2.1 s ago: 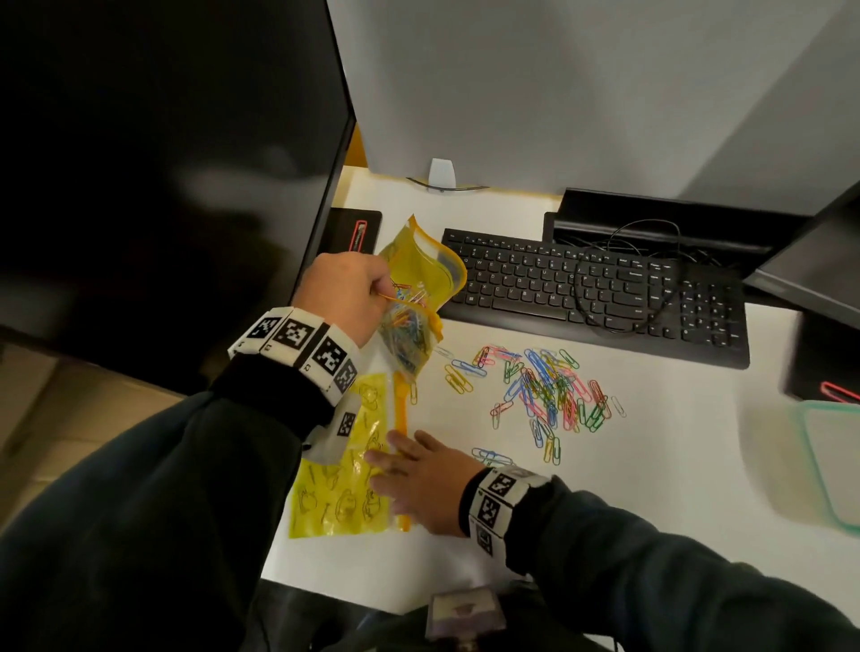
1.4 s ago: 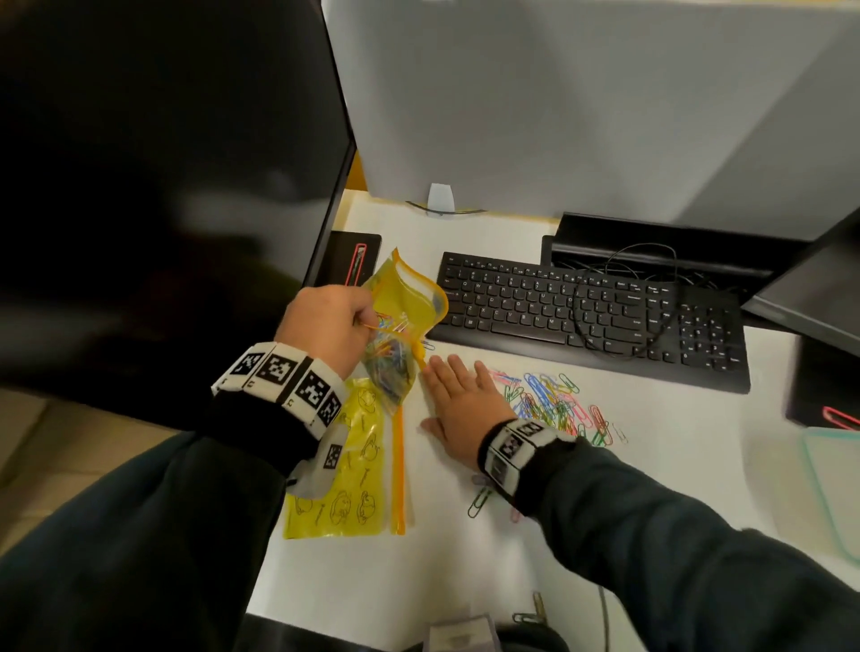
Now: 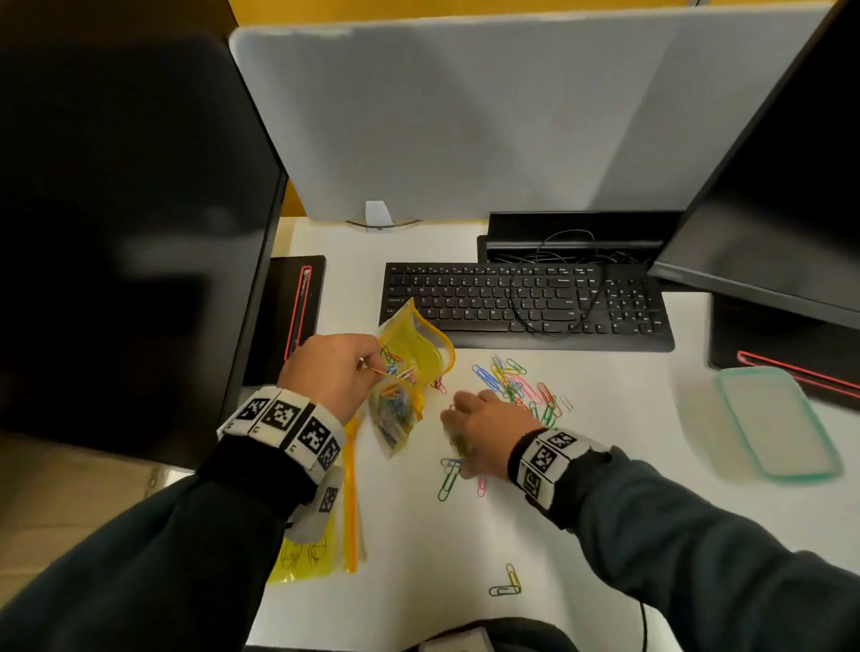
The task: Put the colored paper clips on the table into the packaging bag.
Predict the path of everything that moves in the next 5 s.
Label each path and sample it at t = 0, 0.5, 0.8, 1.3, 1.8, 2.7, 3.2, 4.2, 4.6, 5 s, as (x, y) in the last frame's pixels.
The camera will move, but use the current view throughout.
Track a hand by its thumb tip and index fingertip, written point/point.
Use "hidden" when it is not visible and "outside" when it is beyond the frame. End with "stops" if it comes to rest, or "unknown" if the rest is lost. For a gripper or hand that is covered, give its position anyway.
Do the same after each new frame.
yellow zip bag with paper clips: (408, 368) (419, 376) (440, 378) (444, 377) (446, 379) (444, 379) (441, 377) (445, 378) (444, 379) (424, 383)
colored paper clips: (511, 393) (496, 427) (511, 418) (511, 418) (505, 434) (505, 428) (505, 428) (487, 439) (486, 442) (474, 456)
left hand: (385, 370)/(385, 376) (395, 377)/(403, 378) (410, 379)/(417, 378) (417, 375)/(422, 373) (416, 373)/(420, 372) (420, 374)/(427, 372) (414, 371)/(417, 368) (415, 376)/(423, 375) (414, 378)/(427, 377) (405, 365)/(419, 363)
right hand: (461, 466)/(449, 420) (500, 400)/(487, 388) (453, 340)/(452, 321) (536, 355)/(519, 340) (513, 474)/(491, 397) (469, 344)/(458, 333) (555, 476)/(558, 428) (505, 439)/(490, 431) (513, 419)/(499, 421) (454, 372)/(427, 368)

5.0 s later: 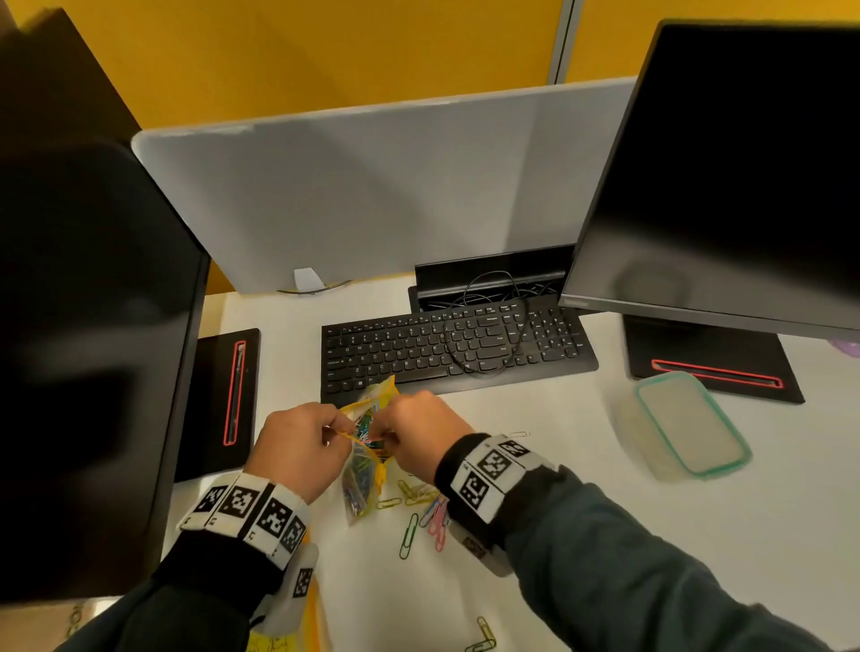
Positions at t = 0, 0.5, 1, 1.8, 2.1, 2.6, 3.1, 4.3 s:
yellow zip bag with paper clips: (364, 446) (350, 438) (334, 440) (351, 438) stops
colored paper clips: (423, 511) (418, 500) (421, 514) (433, 504) (426, 511) (446, 475) (446, 479) (439, 481)
left hand: (343, 432)/(357, 426) (316, 427)/(327, 395) (297, 429)/(307, 393) (317, 424)/(326, 389) (312, 425)/(321, 392) (317, 420)/(325, 391) (316, 422)/(328, 392) (332, 424)/(332, 391)
right hand: (393, 429)/(367, 429) (406, 486)/(418, 424) (406, 474)/(371, 417) (485, 486)/(477, 434) (415, 568)/(407, 487) (453, 589)/(429, 540) (480, 577)/(465, 541) (425, 434)/(416, 422)

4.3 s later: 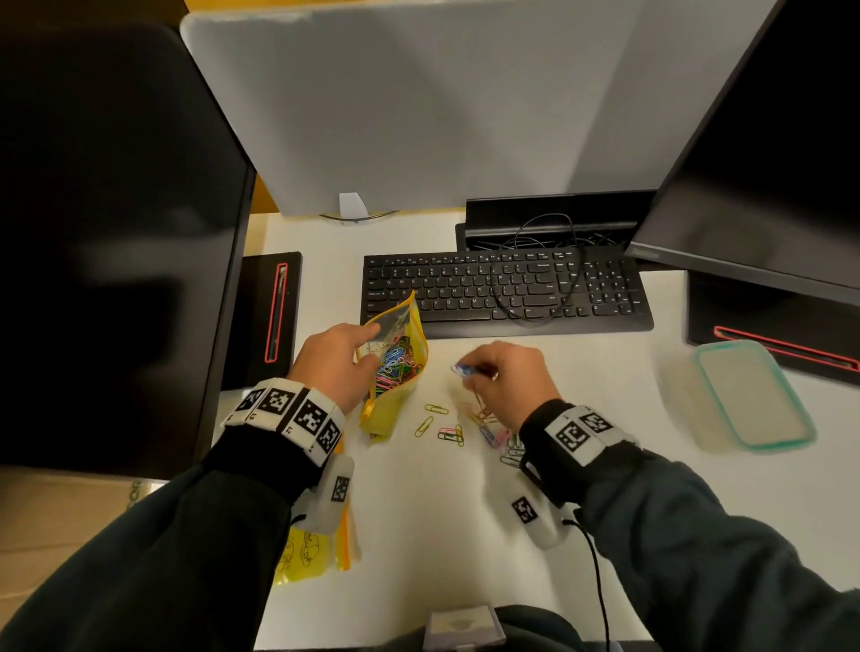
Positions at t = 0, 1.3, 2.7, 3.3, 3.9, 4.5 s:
yellow zip bag with paper clips: (395, 366) (396, 367) (394, 367) (395, 370) (374, 369) (381, 369)
colored paper clips: (477, 419) (456, 424) (434, 432) (434, 432) (429, 440) (424, 449)
left hand: (374, 352)/(376, 319) (381, 364)/(376, 315) (380, 366)/(374, 320) (379, 370)/(373, 320) (353, 369)/(349, 319) (361, 368)/(358, 318)
right hand: (466, 373)/(458, 360) (484, 431)/(469, 387) (472, 383)/(465, 384) (495, 408)/(490, 400) (439, 456)/(395, 427) (447, 443)/(437, 436)

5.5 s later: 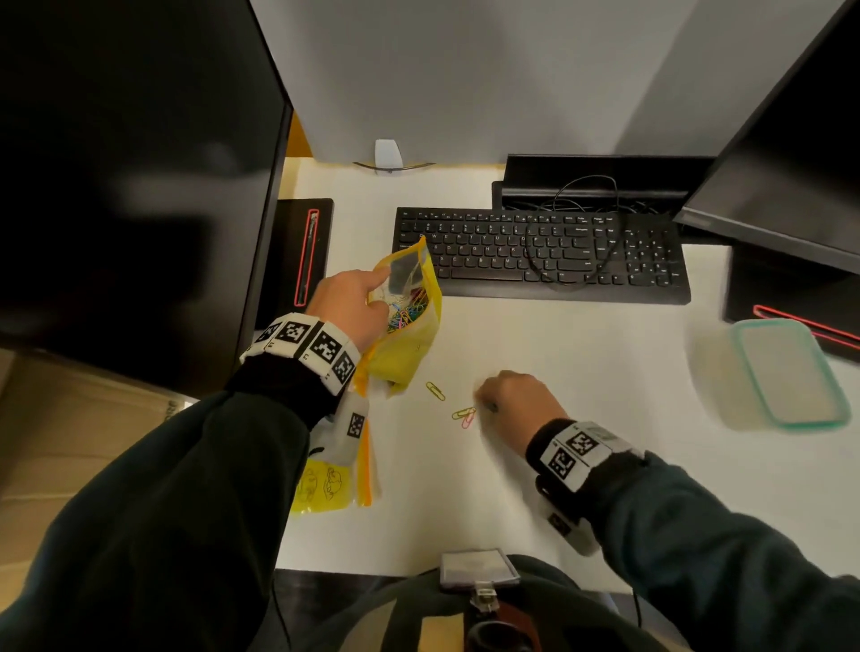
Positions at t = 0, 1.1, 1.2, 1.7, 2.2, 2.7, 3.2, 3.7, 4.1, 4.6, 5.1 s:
colored paper clips: (460, 410) (450, 403) (450, 403) (450, 403) (450, 403) (450, 403) (447, 403) (444, 402) (442, 405) (451, 385) (447, 397)
right hand: (493, 406)/(486, 412) (486, 392)/(479, 375) (478, 395)/(476, 382) (506, 399)/(500, 401) (492, 403)/(474, 396) (486, 396)/(477, 392) (459, 404)/(438, 388) (456, 390)/(446, 380) (459, 400)/(445, 383) (468, 382)/(457, 373) (463, 391)/(458, 376)

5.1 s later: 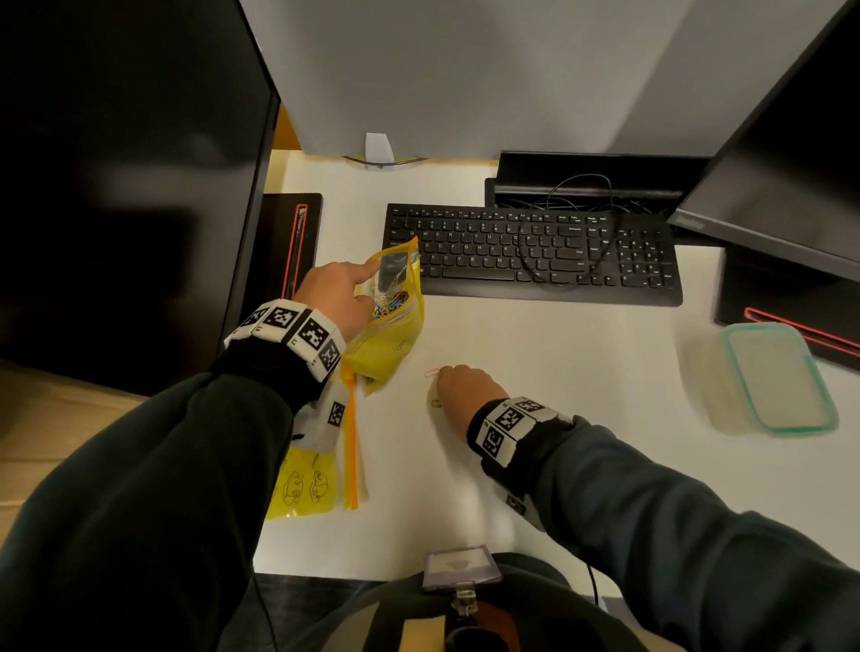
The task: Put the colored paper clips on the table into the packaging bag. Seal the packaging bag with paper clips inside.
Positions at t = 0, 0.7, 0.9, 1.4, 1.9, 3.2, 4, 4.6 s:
yellow zip bag with paper clips: (388, 313) (395, 315) (393, 315) (393, 315) (397, 318) (493, 307) (521, 313) (505, 279)
colored paper clips: (435, 399) (399, 308) (398, 307) (394, 302) (399, 315) (501, 335) (510, 332) (512, 307)
transparent plastic box: (766, 383) (766, 383) (766, 383) (766, 383) (766, 383) (766, 383) (766, 383) (736, 379)
clear lid with teal rim: (781, 378) (781, 378) (781, 378) (781, 378) (781, 378) (781, 378) (781, 378) (764, 363)
left hand: (365, 293)/(374, 254) (379, 308)/(381, 256) (375, 307)/(377, 256) (370, 308)/(374, 260) (381, 317)/(365, 264) (483, 318)/(488, 296) (503, 287)/(491, 293) (486, 338)/(485, 299)
right hand: (452, 393)/(447, 377) (449, 264)/(429, 249) (451, 405)/(436, 351) (448, 398)/(437, 383) (465, 378)/(458, 371) (534, 318)/(517, 313) (559, 304)/(555, 316) (719, 369)/(760, 341)

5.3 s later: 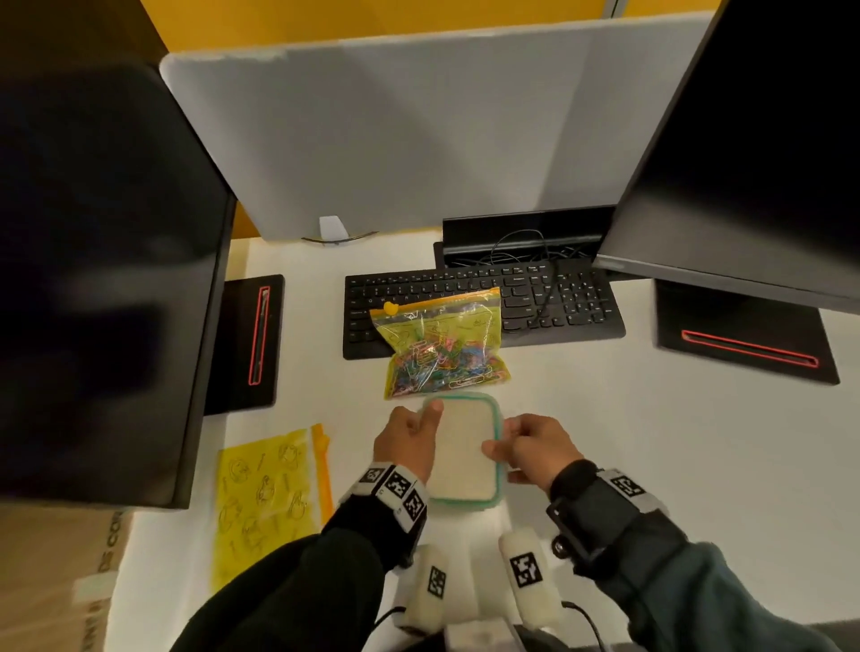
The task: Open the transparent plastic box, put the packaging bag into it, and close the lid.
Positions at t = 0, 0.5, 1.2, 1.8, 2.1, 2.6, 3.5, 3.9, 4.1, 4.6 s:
empty yellow zip bag: (271, 497) (271, 497) (271, 497) (271, 497) (278, 519) hidden (516, 445) (506, 374) (546, 403) (493, 470)
transparent plastic box: (464, 460) (461, 473) (443, 441) (440, 464) stops
clear lid with teal rim: (464, 448) (462, 442) (450, 426) (437, 426) (510, 320) (576, 394) stops
left hand: (436, 397)/(425, 430) (402, 384)/(404, 391) (420, 377)/(405, 405) (318, 425)/(319, 402) (303, 451)/(297, 418) (329, 371)/(319, 376) (486, 379)/(480, 357) (430, 325)/(441, 340) (448, 348)/(462, 363) (447, 370)/(428, 332)
right hand: (484, 449)/(499, 439) (491, 433)/(514, 445) (486, 414)/(490, 410) (477, 412)/(485, 406) (560, 321)/(568, 299) (476, 401)/(489, 349) (472, 314)/(441, 316) (490, 376)/(467, 330) (469, 346)/(448, 322) (457, 413)/(441, 388)

